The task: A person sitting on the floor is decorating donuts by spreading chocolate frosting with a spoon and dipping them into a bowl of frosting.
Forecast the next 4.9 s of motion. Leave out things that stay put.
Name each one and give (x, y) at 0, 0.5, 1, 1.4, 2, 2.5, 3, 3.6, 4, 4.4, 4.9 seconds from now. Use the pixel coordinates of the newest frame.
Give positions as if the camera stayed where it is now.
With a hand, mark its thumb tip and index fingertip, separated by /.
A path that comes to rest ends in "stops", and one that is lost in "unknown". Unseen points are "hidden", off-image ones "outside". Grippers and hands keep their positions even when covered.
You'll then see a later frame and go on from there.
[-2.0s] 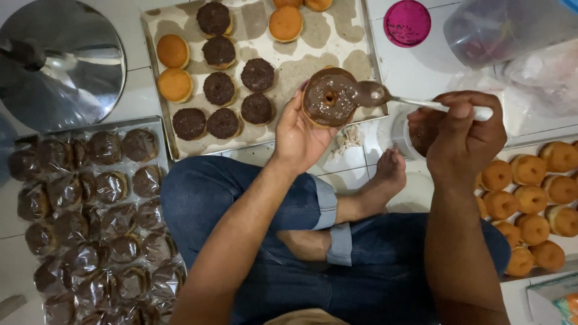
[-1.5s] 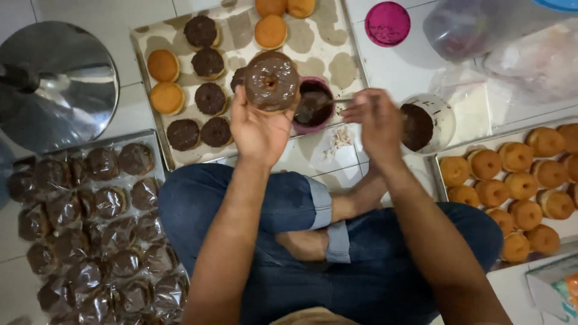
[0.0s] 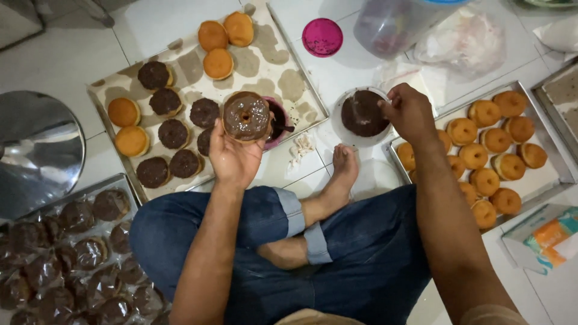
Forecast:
chocolate-frosted donut: (246, 116) (249, 114) (250, 116) (253, 118) (299, 117) (324, 112) (338, 108) (357, 97) (369, 95) (374, 100) (357, 104)
clear plastic tub of chocolate sprinkles: (363, 116) (359, 110) (361, 102) (364, 101) (374, 107) (378, 100) (377, 97) (391, 96) stops
left hand: (216, 117)/(237, 103) (219, 115)/(239, 101) (221, 115)/(239, 104) (225, 117)/(242, 105) (271, 113)/(291, 103) (298, 107)/(316, 99) (316, 101)/(330, 94) (338, 93)/(350, 88) (349, 84)/(360, 81) (326, 98)/(336, 91) (320, 116)/(328, 108)
right hand: (379, 105)/(390, 101) (381, 101)/(390, 96) (389, 104)/(391, 101) (390, 105)/(391, 101) (393, 114)/(396, 109) (389, 107)/(393, 105) (389, 109)/(391, 105) (390, 88)/(376, 87) (392, 84)/(381, 79) (390, 87)/(383, 83) (356, 100)/(365, 99)

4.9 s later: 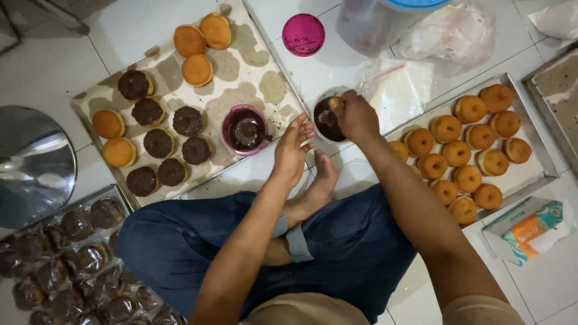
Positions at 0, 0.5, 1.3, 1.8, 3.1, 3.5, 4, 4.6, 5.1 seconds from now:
chocolate-frosted donut: (336, 107) (335, 121) (334, 123) (331, 126) (333, 128) (334, 131) (333, 126) (351, 124) (361, 122)
clear plastic tub of chocolate sprinkles: (334, 116) (337, 116) (340, 116) (340, 125) (341, 129) (341, 130) (341, 130) (335, 129) (335, 128)
left hand: (295, 125)/(305, 114) (312, 121)/(312, 111) (318, 120)/(316, 106) (313, 114)/(312, 107) (316, 115)/(319, 105) (317, 125)/(317, 116) (316, 128)/(315, 120) (310, 134)/(311, 124) (326, 144)/(328, 128)
right hand: (334, 103)/(344, 100) (338, 123)/(342, 117) (342, 124)/(336, 121) (338, 127)/(333, 123) (328, 138)/(329, 133) (330, 140)/(331, 138) (322, 136)/(329, 133) (364, 123)/(362, 110) (382, 127)/(370, 106)

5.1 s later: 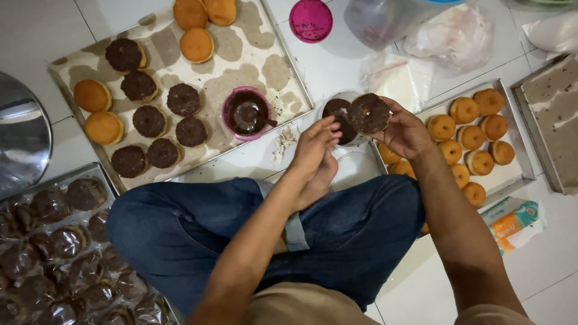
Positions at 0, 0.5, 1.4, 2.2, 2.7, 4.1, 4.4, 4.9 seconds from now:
chocolate-frosted donut: (368, 114) (364, 116) (362, 114) (334, 115) (332, 121) (361, 116) (358, 112) (270, 52)
left hand: (330, 134)/(333, 117) (341, 135)/(342, 112) (323, 125)/(326, 106) (319, 112)/(321, 106) (320, 112)/(321, 106) (308, 136)/(313, 129) (301, 164)/(308, 155) (296, 160)/(301, 153)
right hand: (389, 120)/(379, 98) (388, 117)/(375, 101) (379, 107)/(373, 99) (336, 114)/(334, 109) (325, 133)/(325, 133) (381, 119)/(378, 109) (378, 113)/(372, 104) (287, 54)/(285, 44)

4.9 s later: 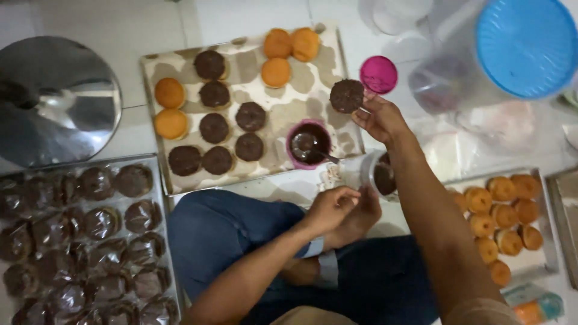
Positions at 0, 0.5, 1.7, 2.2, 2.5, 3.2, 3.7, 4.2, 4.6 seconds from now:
chocolate-frosted donut: (347, 96) (325, 92) stops
left hand: (355, 200)/(360, 195) (355, 193)/(359, 187) (389, 191)/(383, 171) (404, 178)/(396, 157) (405, 196)/(407, 180) (392, 223)/(396, 210) (474, 276)/(485, 264) (444, 270)/(448, 261) (394, 246)/(394, 234)
right hand: (362, 101)/(363, 93) (339, 98)/(336, 91) (515, 267)/(513, 260) (508, 297)/(506, 291) (492, 293)/(493, 288) outside outside outside (477, 290)/(476, 286)

